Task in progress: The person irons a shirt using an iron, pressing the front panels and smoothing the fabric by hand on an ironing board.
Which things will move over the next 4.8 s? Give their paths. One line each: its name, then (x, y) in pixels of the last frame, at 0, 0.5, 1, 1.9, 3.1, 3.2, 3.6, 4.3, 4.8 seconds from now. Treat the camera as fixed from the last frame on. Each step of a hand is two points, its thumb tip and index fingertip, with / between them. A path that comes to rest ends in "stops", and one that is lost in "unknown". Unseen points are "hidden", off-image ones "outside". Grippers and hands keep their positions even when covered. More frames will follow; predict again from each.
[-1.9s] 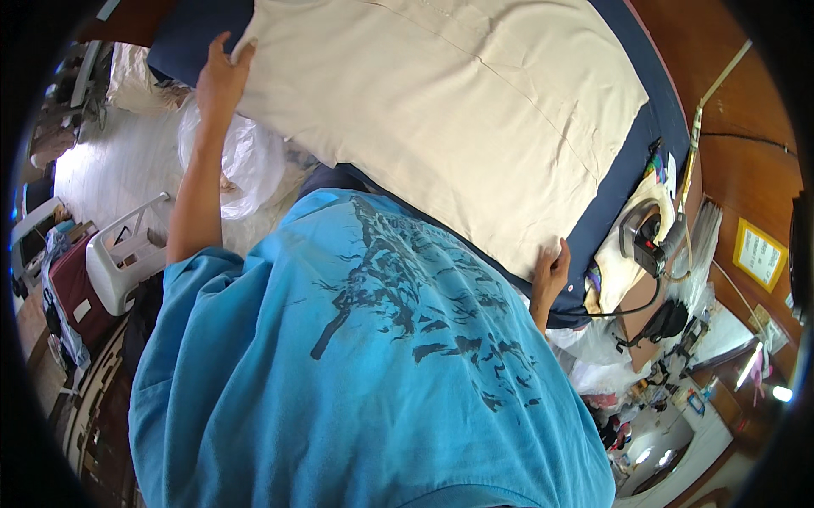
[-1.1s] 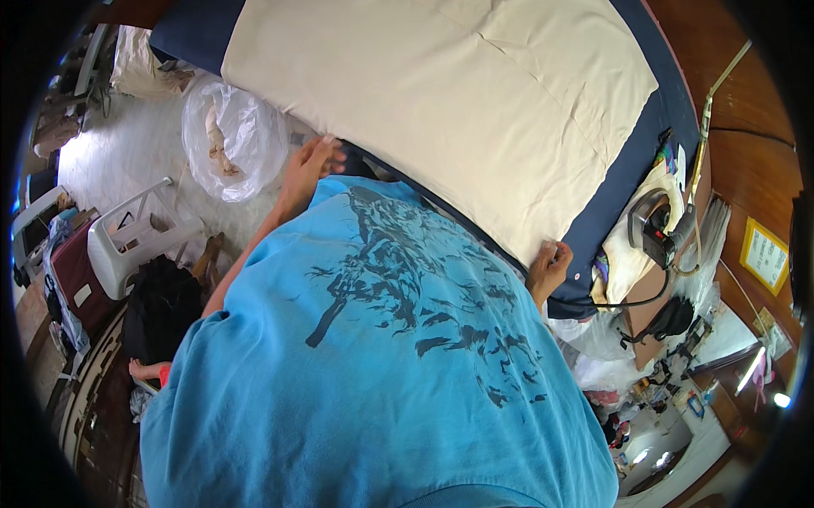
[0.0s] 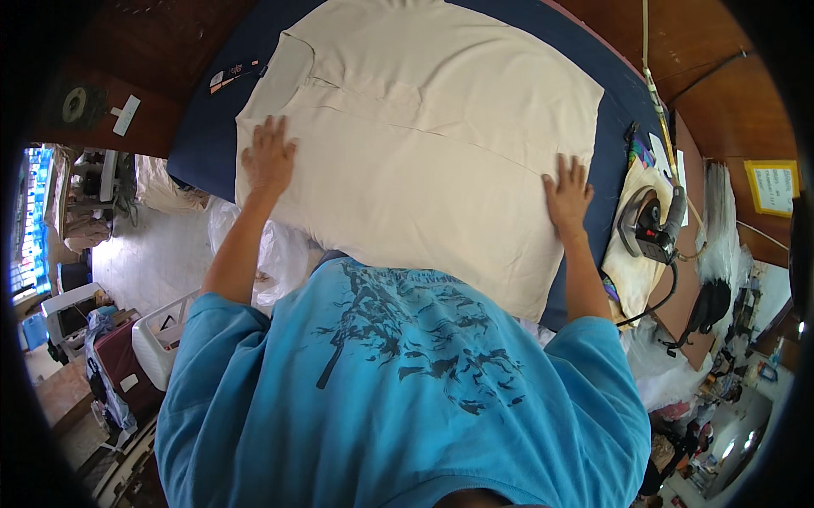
cream buttoned shirt: (420, 150) (419, 153) (415, 139) (394, 129) stops
black and silver steam iron: (650, 225) (649, 226) (623, 178) (423, 114) (466, 127) (491, 125) (479, 102) (344, 54) (375, 45)
left hand: (295, 144)/(285, 121) (329, 101)/(327, 76) (313, 83)/(304, 84) (326, 89)/(330, 67) (340, 94)/(345, 71) (325, 90)/(332, 67) (320, 86)/(321, 62) (290, 115)/(282, 104) (289, 115)/(281, 105)
right hand: (552, 177)/(569, 158) (666, 199)/(690, 197) (634, 174)/(646, 153) (417, 97)/(443, 92) (467, 109)/(494, 112) (491, 102)/(515, 110) (480, 82)/(502, 83) (329, 49)/(345, 34) (379, 43)/(390, 31)

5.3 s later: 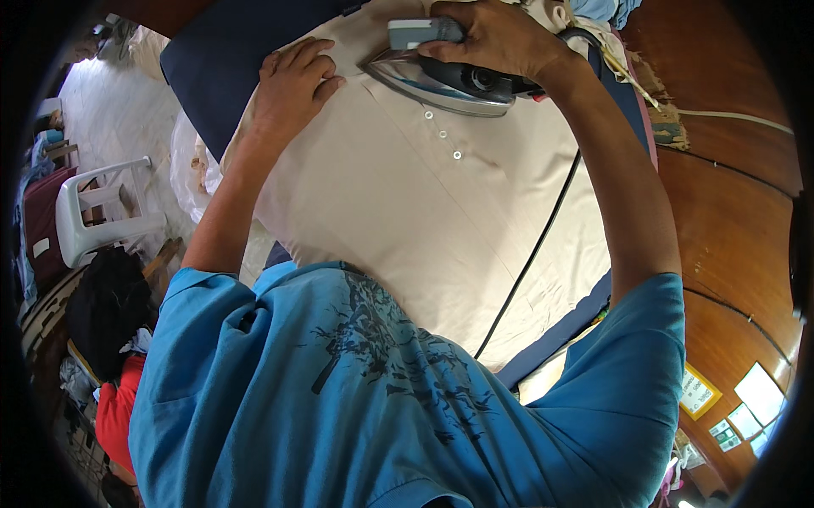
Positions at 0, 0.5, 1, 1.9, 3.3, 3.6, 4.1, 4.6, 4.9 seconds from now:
black and silver steam iron: (445, 74) (415, 76) (456, 76) (444, 214) (547, 324) (549, 320) (550, 303) (556, 312) (553, 325)
left hand: (332, 77)/(323, 69) (482, 228)/(508, 201) (429, 217)/(454, 214) (408, 76)/(434, 54) (398, 72)/(426, 51) (395, 70)/(423, 49) stops
right hand: (434, 59)/(441, 28) (396, 74)/(400, 39) (452, 34)/(484, 27) (451, 176)/(478, 175) (551, 323)/(565, 312) (555, 318)/(567, 310) (551, 295)/(562, 284) (561, 295)/(571, 288) (553, 310)/(565, 301)

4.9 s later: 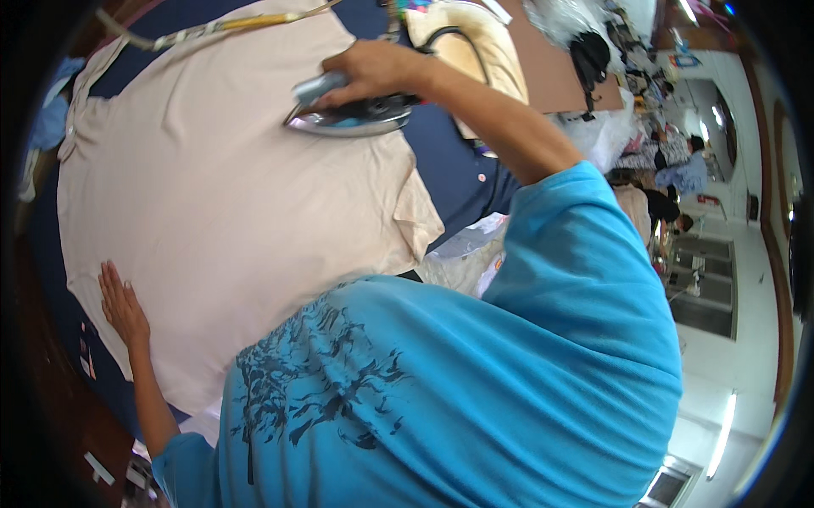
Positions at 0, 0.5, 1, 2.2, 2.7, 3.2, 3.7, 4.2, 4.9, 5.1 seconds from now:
cream buttoned shirt: (229, 197) (229, 197) (229, 197) (229, 197) (238, 221) (220, 186) (218, 173) (212, 171) (222, 179) (227, 185)
black and silver steam iron: (350, 109) (348, 168) (352, 161) (490, 64) (482, 54) stops
left hand: (124, 284)/(108, 263) (122, 279)/(106, 260) (424, 270)/(432, 243) (102, 268)/(93, 259) (56, 216)/(50, 216) unknown
right hand: (322, 114)/(329, 86) (312, 183)/(316, 142) (311, 157)/(314, 123) (486, 40)/(502, 20) (320, 16)/(332, 17) (327, 11)/outside (416, 180)/(417, 175) (408, 170)/(403, 162) (418, 183)/(413, 177) (421, 190)/(414, 183)

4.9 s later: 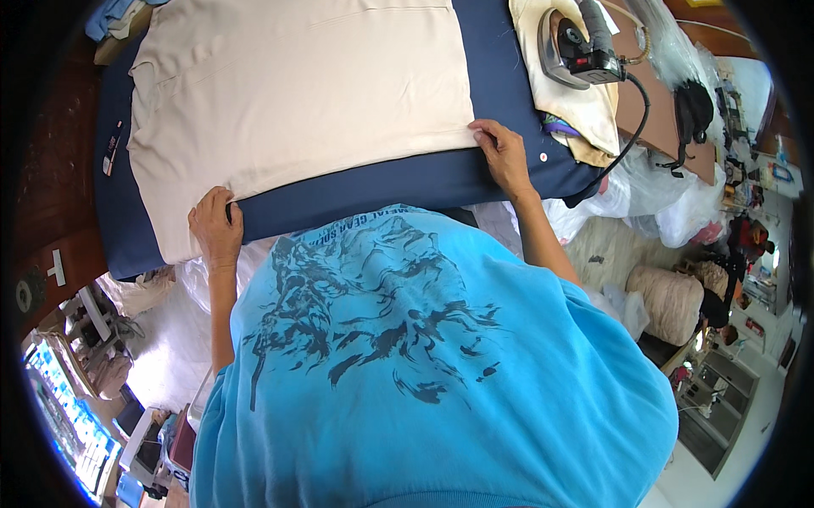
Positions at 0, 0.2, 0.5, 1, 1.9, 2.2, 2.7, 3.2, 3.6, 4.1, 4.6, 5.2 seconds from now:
cream buttoned shirt: (299, 76) (302, 82) (307, 86) (297, 95) (281, 77) (280, 83) (268, 88) (269, 92) (249, 93) (250, 92) (296, 107) (295, 137)
black and silver steam iron: (579, 47) (579, 47) (579, 47) (579, 47) (574, 42) (582, 43) (426, 36) (272, 110) (304, 174) (269, 180) (281, 184) (349, 141)
left hand: (231, 205)/(229, 195) (233, 206)/(231, 193) (230, 207)/(232, 200) (248, 206)/(242, 195) (164, 211)/(146, 221) (159, 232)/(149, 227) (233, 196)/(240, 197) (234, 203)/(239, 207) (220, 212)/(225, 212) (220, 218)/(228, 215) (217, 223)/(222, 221) (249, 169)/(241, 172)
right hand: (477, 134)/(473, 127) (476, 140)/(471, 132) (481, 146)/(479, 143) (476, 154)/(477, 142) (574, 23)/(599, 6) (578, 15)/(586, 19) (401, 13)/outside (229, 121)/(220, 99) (255, 197)/(261, 157) (214, 203)/(221, 167) (234, 197)/(226, 169) (308, 145)/(302, 118)

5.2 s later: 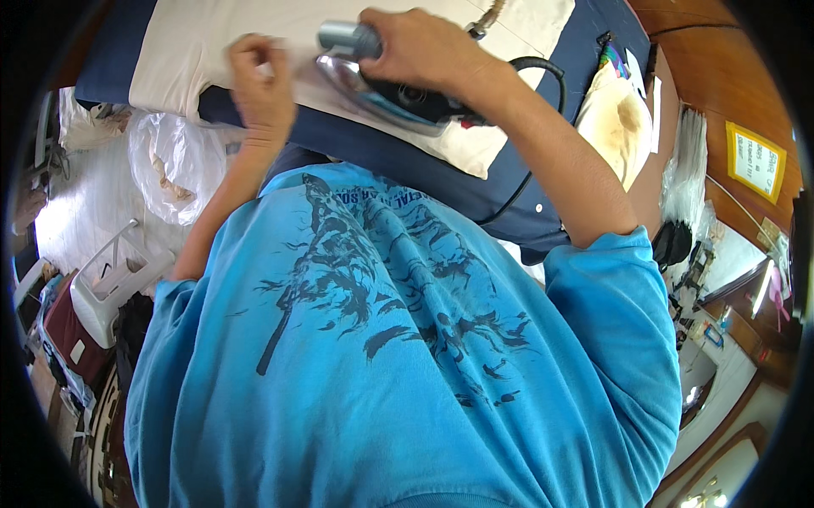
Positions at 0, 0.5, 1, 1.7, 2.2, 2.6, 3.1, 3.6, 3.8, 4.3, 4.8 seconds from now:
cream buttoned shirt: (350, 44) (350, 44) (350, 44) outside outside outside outside outside outside outside outside
black and silver steam iron: (394, 86) (515, 115) (536, 101) outside outside outside outside outside outside outside outside
left hand: (286, 47)/(274, 46) (409, 181)/(428, 149) (370, 114)/(382, 88) outside outside outside outside outside outside outside (158, 27)/(151, 29)
right hand: (364, 63)/(374, 35) (525, 69)/(553, 64) (546, 63)/(562, 62) outside outside outside outside unknown

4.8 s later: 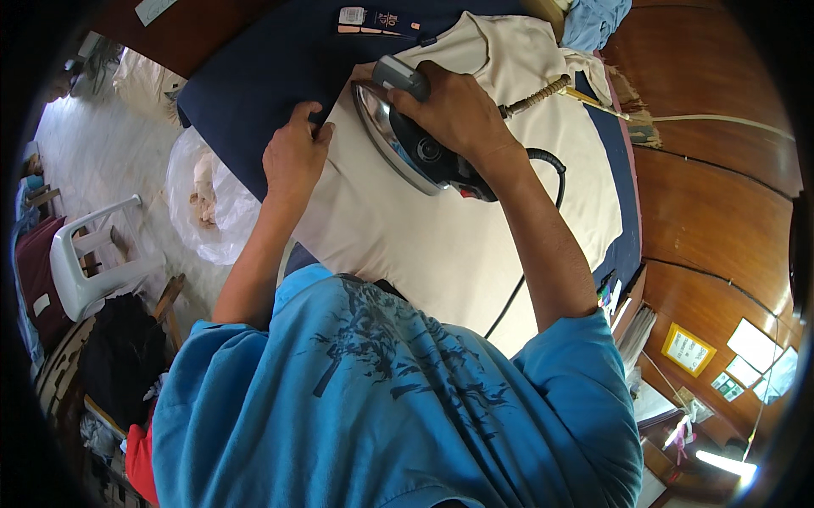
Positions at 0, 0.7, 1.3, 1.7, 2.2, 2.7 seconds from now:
cream buttoned shirt: (464, 190) (470, 187) (470, 187) (486, 198) (481, 191) (449, 170)
black and silver steam iron: (411, 136) (485, 156) (543, 342) (579, 351) (584, 364) hidden
left hand: (329, 126)/(313, 109) (370, 111)/(373, 74) (387, 204)/(400, 180) (401, 272)/(406, 252) (394, 281)/(395, 275) (381, 312)/(389, 302)
right hand: (390, 94)/(422, 82) (484, 112)/(499, 116) (559, 327)/(575, 317) (594, 340)/(601, 340) (579, 285)/(584, 279) (557, 114)/(576, 107)

